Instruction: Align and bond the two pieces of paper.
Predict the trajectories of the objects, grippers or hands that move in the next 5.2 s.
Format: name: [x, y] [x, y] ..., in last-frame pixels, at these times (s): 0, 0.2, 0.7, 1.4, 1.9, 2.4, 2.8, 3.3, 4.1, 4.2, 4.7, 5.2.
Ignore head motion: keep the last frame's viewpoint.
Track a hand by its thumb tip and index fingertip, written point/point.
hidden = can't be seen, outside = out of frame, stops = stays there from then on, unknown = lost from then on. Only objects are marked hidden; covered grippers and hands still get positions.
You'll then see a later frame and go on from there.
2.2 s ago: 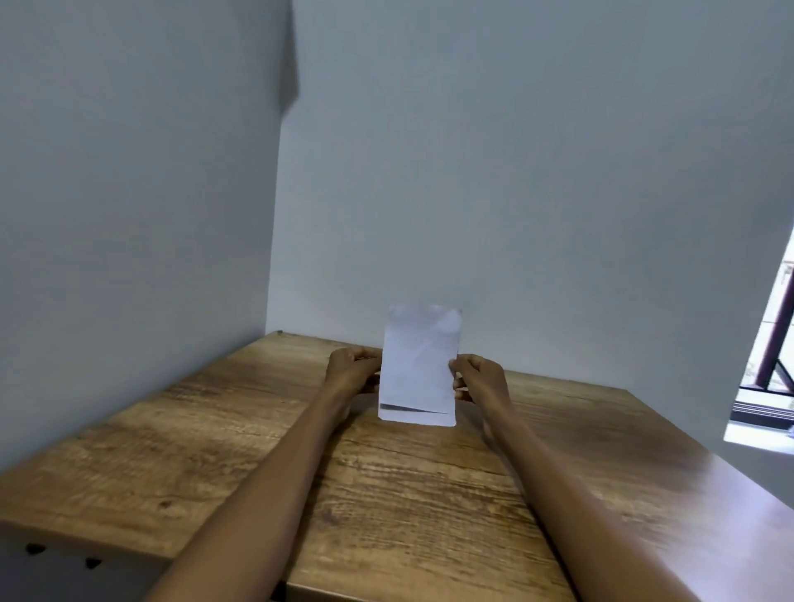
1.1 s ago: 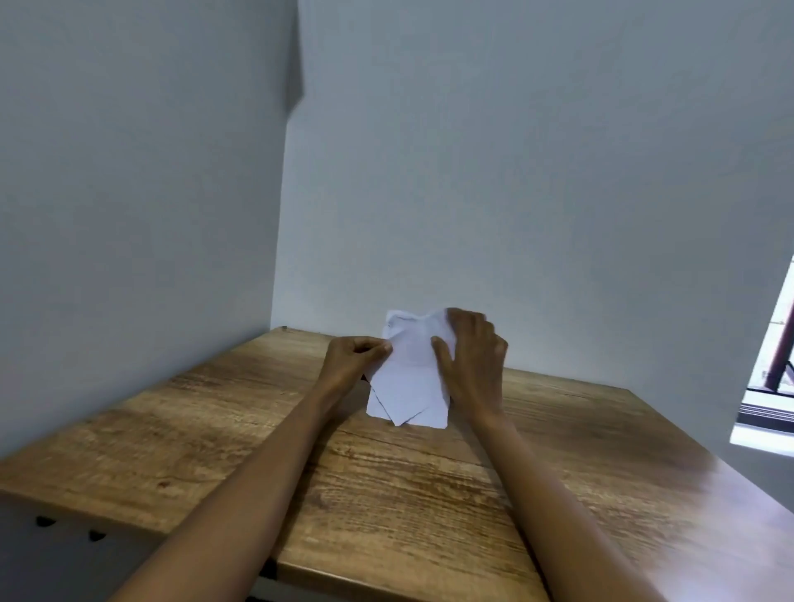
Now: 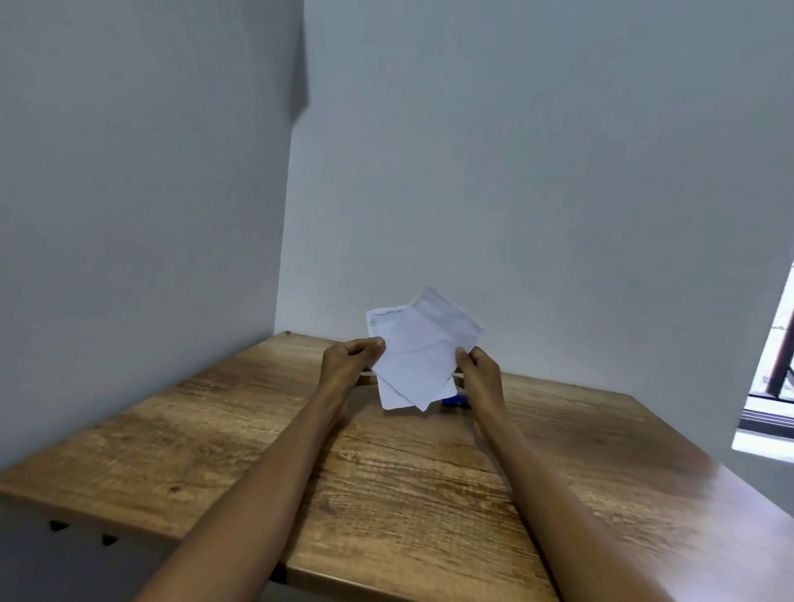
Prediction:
white paper sheet: [427, 349] [456, 357] [423, 370] [424, 376] [424, 380] [414, 364] [409, 371] [409, 363] [399, 361] [400, 363] [397, 352] [413, 335]
white paper sheet: [403, 359] [401, 361] [384, 370] hidden hidden hidden hidden hidden hidden hidden hidden hidden
left hand: [382, 341]/[382, 341] [372, 352]/[379, 344] [380, 360]/[365, 350] [388, 364]/[388, 357] [390, 371]/[392, 359] [379, 362]/[379, 347] [376, 363]/[377, 345] [394, 357]/[395, 360] [381, 374]/[379, 353] [380, 374]/[379, 352] [381, 362]/[372, 344] [399, 375]/[395, 364]
right hand: [458, 350]/[451, 367] [486, 355]/[479, 359] [456, 351]/[454, 355] [458, 354]/[457, 358] [456, 356]/[455, 359] [448, 361]/[449, 366] [439, 377]/[440, 385] [440, 366]/[440, 370] [428, 368]/[430, 381] [427, 371]/[431, 382] [411, 383]/[428, 367] [408, 381]/[416, 366]

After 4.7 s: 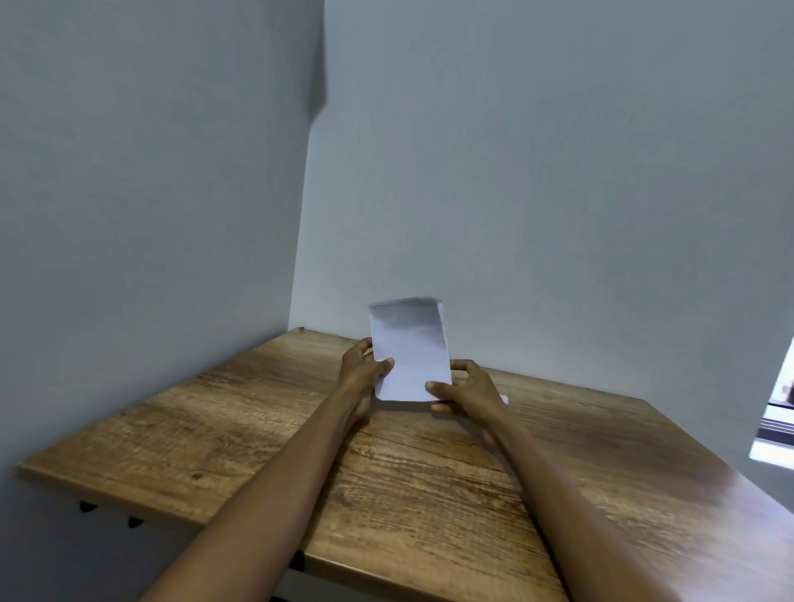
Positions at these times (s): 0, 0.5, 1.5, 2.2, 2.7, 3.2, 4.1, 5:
white paper sheet: [411, 350] [427, 333] [438, 354] [435, 361] [444, 380] [430, 399] [429, 386] [430, 345]
left hand: [394, 360]/[386, 342] [412, 373]/[408, 363] [427, 378]/[422, 362] [405, 362]/[402, 360] [413, 375]/[411, 371] [416, 350]/[409, 345] [398, 338]/[393, 349] [415, 372]/[411, 357]
right hand: [424, 382]/[441, 366] [422, 379]/[430, 365] [480, 346]/[476, 333] [457, 370]/[496, 339] [461, 365]/[468, 362] [452, 356]/[460, 377] [467, 359]/[452, 372] [449, 368]/[447, 363]

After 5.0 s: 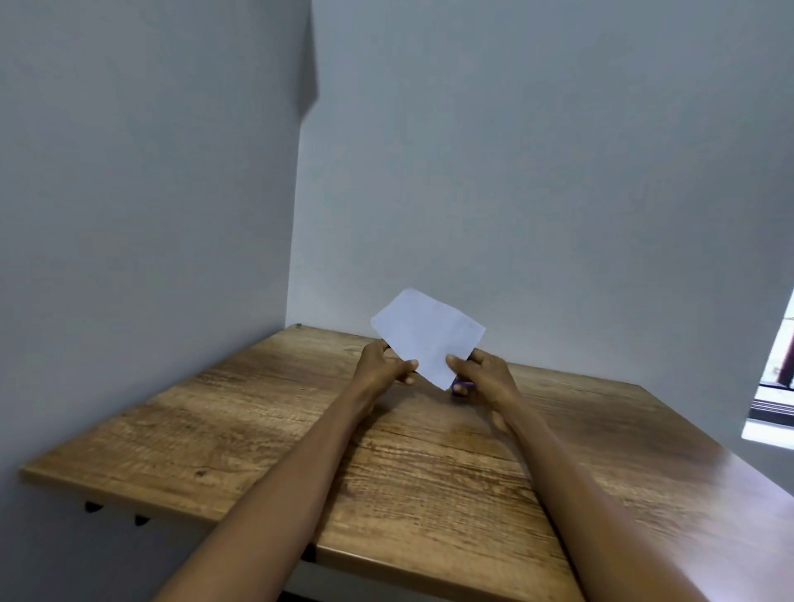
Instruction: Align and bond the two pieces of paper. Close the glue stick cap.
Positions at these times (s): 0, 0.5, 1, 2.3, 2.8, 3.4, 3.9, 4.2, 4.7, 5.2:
white paper sheet: [428, 336] [444, 367] [447, 370] [454, 373] [594, 415] [589, 422] [582, 419] stops
blue glue stick: [473, 388] [473, 388] [473, 388] [473, 388] [473, 388] [473, 388] [492, 389] [455, 334] [423, 326] [431, 329]
left hand: [414, 364]/[409, 349] [424, 387]/[429, 376] [427, 393]/[431, 384] [426, 341]/[414, 375] [561, 401]/[543, 387] [547, 393]/[537, 383] [485, 383]/[484, 378] [458, 331]/[455, 325] [424, 320]/[432, 317] [433, 323]/[440, 316]
right hand: [447, 359]/[445, 354] [445, 377]/[458, 360] [467, 356]/[470, 380] [476, 341]/[481, 355] [627, 399]/[622, 412] [605, 399]/[605, 398] [553, 362]/[548, 362] [480, 341]/[471, 337] [424, 344]/[410, 347] [417, 350]/[430, 356]

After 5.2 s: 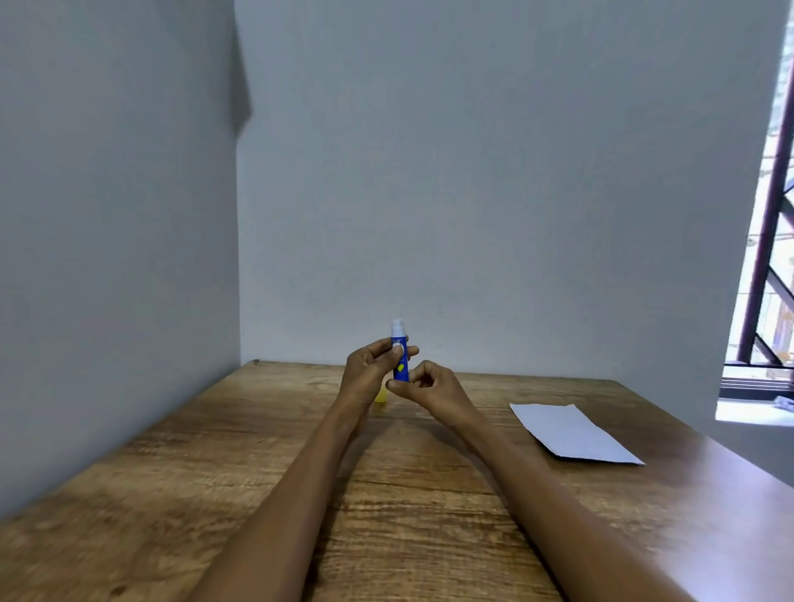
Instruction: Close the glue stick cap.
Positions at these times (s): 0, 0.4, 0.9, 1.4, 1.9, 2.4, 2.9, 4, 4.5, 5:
right hand: [387, 378]/[402, 384] [394, 377]/[387, 384] [396, 381]/[392, 393] [403, 386]/[405, 396] [391, 382]/[389, 390] [397, 385]/[390, 386] [403, 379]/[395, 367] [398, 387]/[410, 380] [399, 381]/[401, 375] [409, 371]/[408, 357]

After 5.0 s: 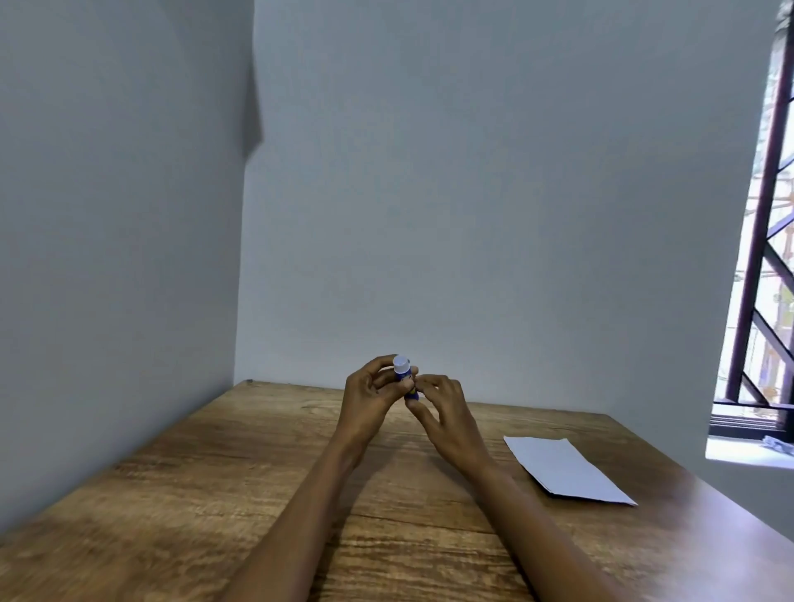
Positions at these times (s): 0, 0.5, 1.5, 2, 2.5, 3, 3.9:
blue glue stick: [406, 377] [410, 383] [357, 390] [393, 410] [390, 417] [393, 420] [423, 427]
yellow glue stick cap: hidden hidden hidden [425, 371] [397, 384] [398, 390] [426, 398]
left hand: [411, 382]/[410, 361] [416, 391]/[416, 369] [362, 379]/[352, 370] [399, 401]/[395, 390] [397, 405]/[399, 400] [398, 410]/[404, 406] [415, 390]/[436, 406]
right hand: [405, 400]/[404, 386] [406, 402]/[408, 388] [366, 414]/[378, 391] [421, 366]/[420, 360] [395, 392]/[392, 375] [382, 445]/[398, 389] [420, 438]/[418, 411]

